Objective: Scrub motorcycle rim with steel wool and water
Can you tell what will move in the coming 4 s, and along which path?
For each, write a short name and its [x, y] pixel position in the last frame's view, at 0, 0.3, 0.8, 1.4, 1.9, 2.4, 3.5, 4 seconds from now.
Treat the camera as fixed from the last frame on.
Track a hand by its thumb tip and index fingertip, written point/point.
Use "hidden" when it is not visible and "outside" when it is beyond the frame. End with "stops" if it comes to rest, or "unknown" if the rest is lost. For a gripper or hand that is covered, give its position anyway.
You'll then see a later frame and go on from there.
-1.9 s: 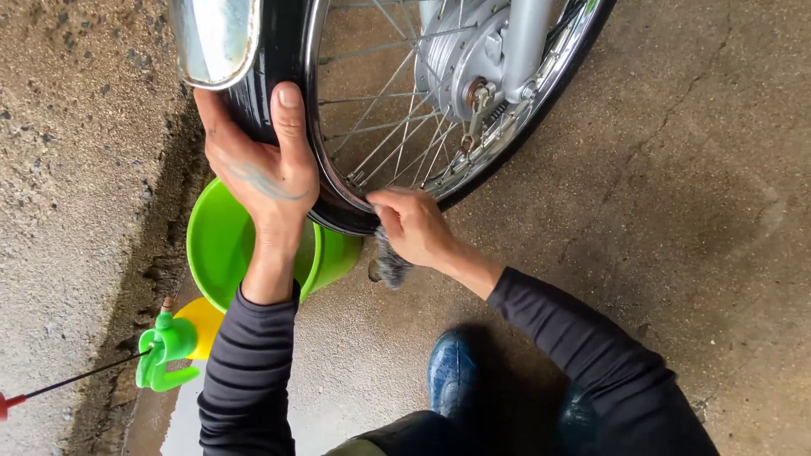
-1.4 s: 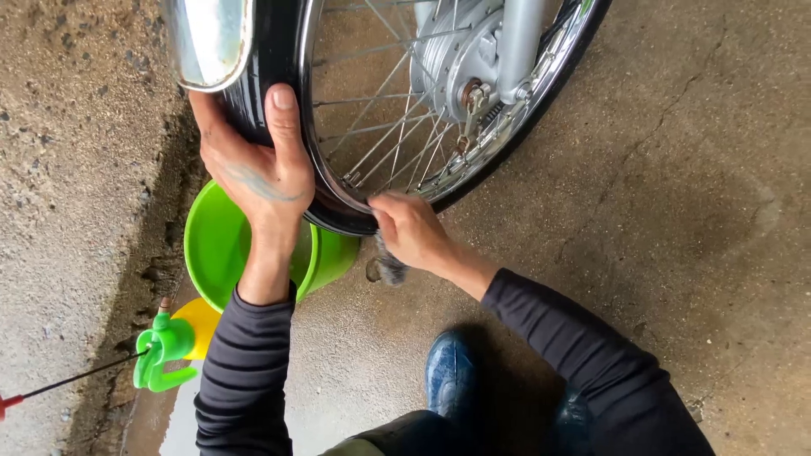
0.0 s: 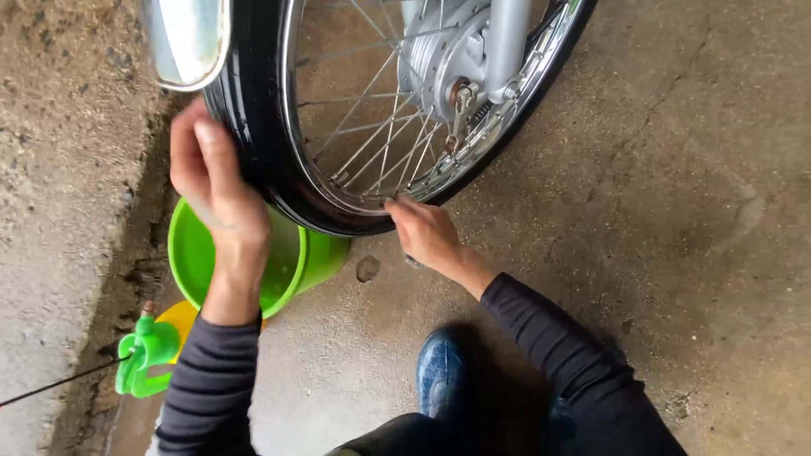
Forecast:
grey steel wool scrubber: [413, 260] [426, 248] [446, 231] [433, 249] [431, 243] [434, 240] [461, 247] [460, 242]
left hand: [202, 126]/[220, 108] [279, 227]/[277, 230] [244, 208]/[275, 230] [288, 214]/[251, 175] [280, 165]/[205, 112] [276, 166]/[205, 116] [276, 172]/[220, 124] [274, 174]/[222, 125]
right hand: [401, 217]/[385, 212] [465, 188]/[454, 175] [442, 194]/[444, 184] [416, 198]/[412, 190] [414, 198]/[404, 195] [415, 195]/[408, 190] [430, 199]/[412, 190] [426, 195]/[413, 185]

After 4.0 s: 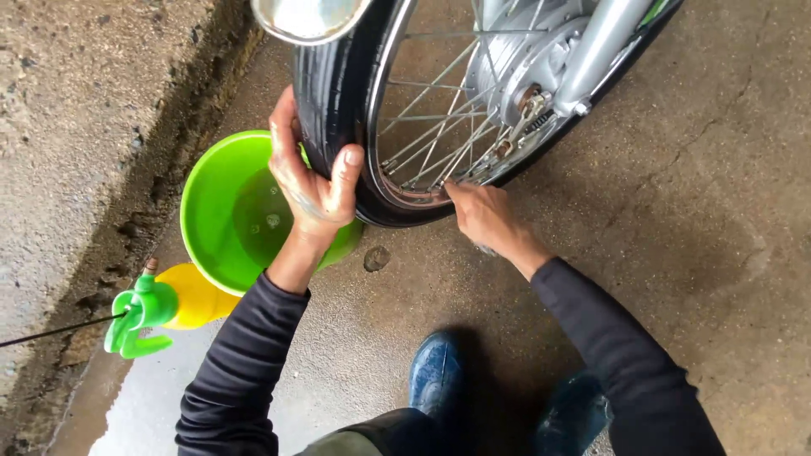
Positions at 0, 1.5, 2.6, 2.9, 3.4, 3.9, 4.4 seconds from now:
grey steel wool scrubber: [485, 248] [483, 240] [498, 229] [498, 235] [493, 245] [490, 234] [470, 257]
spoked motorcycle wheel with black tire: [464, 94] [450, 95] [446, 101] [448, 102] [460, 96] [445, 96] [450, 103]
left hand: [350, 153]/[297, 90] [346, 152]/[296, 91] [343, 151]/[303, 103] [344, 153]/[305, 101] [345, 157]/[302, 102] [371, 193]/[298, 167] [378, 101]/[299, 52]
right hand: [458, 196]/[445, 183] [471, 189]/[464, 184] [472, 180]/[460, 174] [475, 187]/[462, 189] [473, 195]/[459, 197] [470, 187]/[462, 191] [447, 199]/[437, 188]

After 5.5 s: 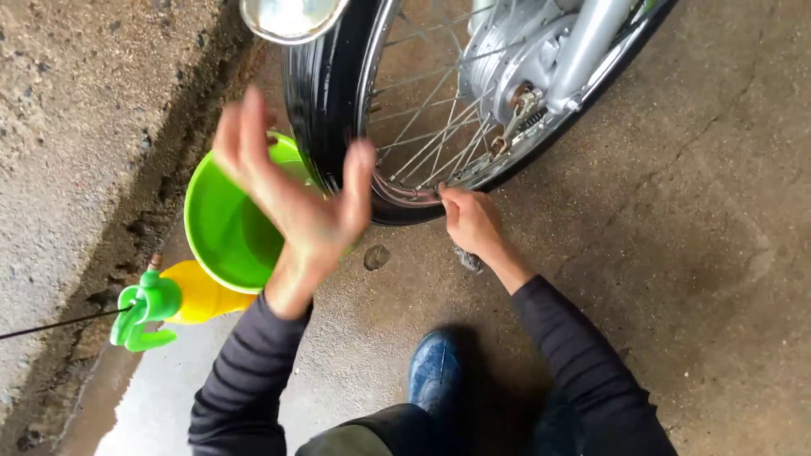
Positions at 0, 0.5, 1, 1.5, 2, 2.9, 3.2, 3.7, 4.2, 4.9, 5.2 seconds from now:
grey steel wool scrubber: [468, 257] [460, 247] [454, 246] [458, 256] [458, 256] [476, 265] [471, 239] [483, 247] [475, 242] [488, 235] [492, 240]
spoked motorcycle wheel with black tire: [456, 94] [456, 94] [456, 94] [441, 100] [436, 91] [442, 85] [446, 81] [452, 83] [454, 81] [448, 82] [446, 84]
right hand: [447, 196]/[440, 190] [439, 192]/[431, 187] [439, 191]/[432, 186] [443, 193]/[436, 187] [441, 195]/[434, 187] [463, 211]/[453, 202] [456, 190]/[441, 189] [464, 194]/[449, 188] [463, 190]/[446, 186] [475, 188]/[462, 178] [477, 192]/[463, 185]

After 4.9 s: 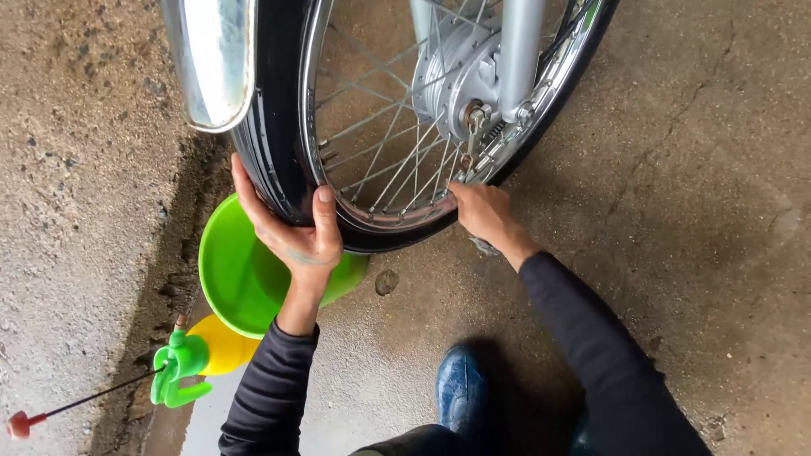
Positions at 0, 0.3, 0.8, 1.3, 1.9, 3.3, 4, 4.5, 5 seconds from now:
grey steel wool scrubber: [484, 244] [488, 249] [490, 258] [481, 246] [485, 244] [495, 230] [491, 234] [495, 235] [454, 270]
spoked motorcycle wheel with black tire: [413, 110] [411, 112] [419, 112] [420, 113] [421, 114] [426, 107] [428, 115] [419, 117] [396, 106]
left hand: [325, 191]/[229, 163] [324, 190]/[230, 165] [324, 193]/[232, 166] [322, 193]/[228, 164] [321, 192]/[227, 164] [318, 195]/[225, 169] [322, 194]/[228, 167] [324, 193]/[230, 169] [299, 138]/[247, 111]
right hand: [462, 202]/[449, 194] [463, 206]/[449, 201] [463, 205]/[447, 201] [456, 199]/[449, 194] [457, 198]/[447, 194] [470, 192]/[463, 186] [472, 188]/[468, 187] [471, 192]/[467, 189] [438, 222]/[430, 212]

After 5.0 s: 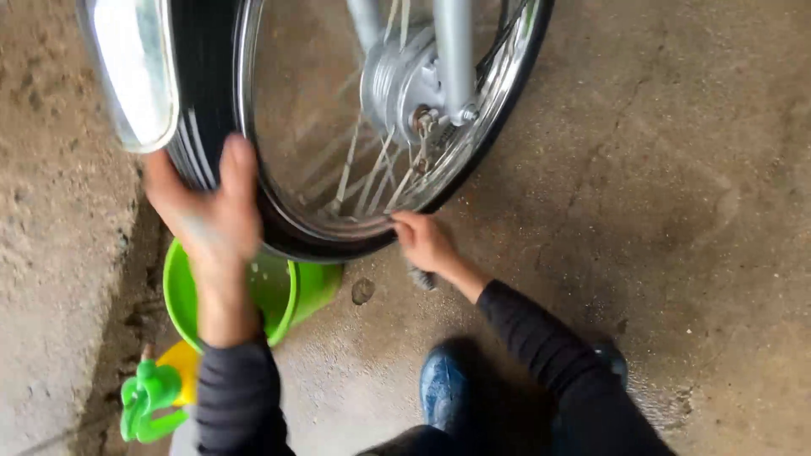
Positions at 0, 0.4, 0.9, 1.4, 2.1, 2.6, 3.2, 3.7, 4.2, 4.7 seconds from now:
grey steel wool scrubber: [422, 275] [419, 267] [429, 274] [427, 270] [433, 274] [434, 255] [450, 252] [439, 261] [455, 254] [451, 244]
spoked motorcycle wheel with black tire: [355, 117] [362, 127] [349, 136] [343, 136] [344, 131] [342, 136] [336, 143] [331, 143] [331, 142] [323, 146]
left hand: [249, 154]/[192, 130] [236, 109]/[193, 119] [235, 118]/[199, 124] [231, 120]/[200, 129] [235, 115]/[204, 142] [233, 114]/[193, 127] [233, 114]/[193, 133] [232, 111]/[197, 119] stops
right hand: [403, 228]/[395, 219] [398, 221]/[387, 212] [403, 224]/[393, 214] [404, 221]/[395, 214] [415, 228]/[405, 219] [415, 213]/[406, 203] [421, 209]/[409, 198] [418, 215]/[411, 206] [430, 205]/[421, 194] [429, 199]/[419, 187]

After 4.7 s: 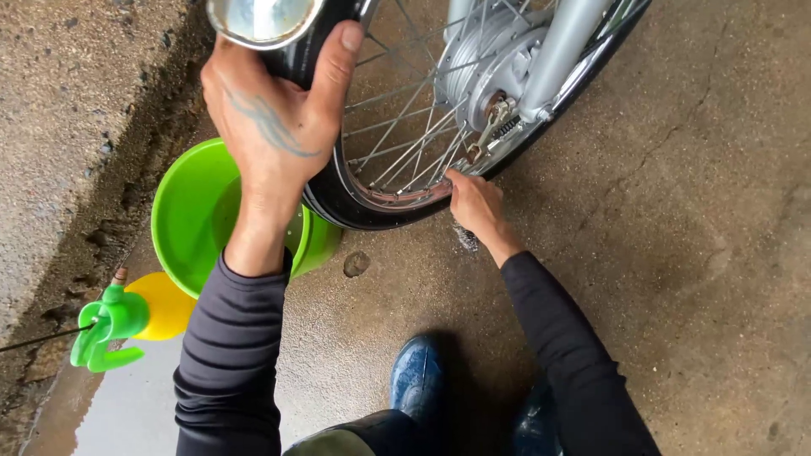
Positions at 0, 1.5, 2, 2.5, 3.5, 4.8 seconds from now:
grey steel wool scrubber: [466, 237] [470, 243] [467, 256] [468, 244] [463, 242] [439, 257]
spoked motorcycle wheel with black tire: [435, 98] [431, 100] [436, 101] [433, 102] [444, 110] [457, 101]
left hand: [353, 29]/[298, 29] [354, 37]/[299, 43] [351, 38]/[289, 30] [352, 38]/[292, 42] [333, 136]/[246, 80] [345, 102]/[266, 56]
right hand: [456, 187]/[448, 172] [461, 192]/[454, 177] [455, 200]/[449, 185] [456, 194]/[451, 180] [457, 195]/[446, 183] [432, 211]/[424, 200]

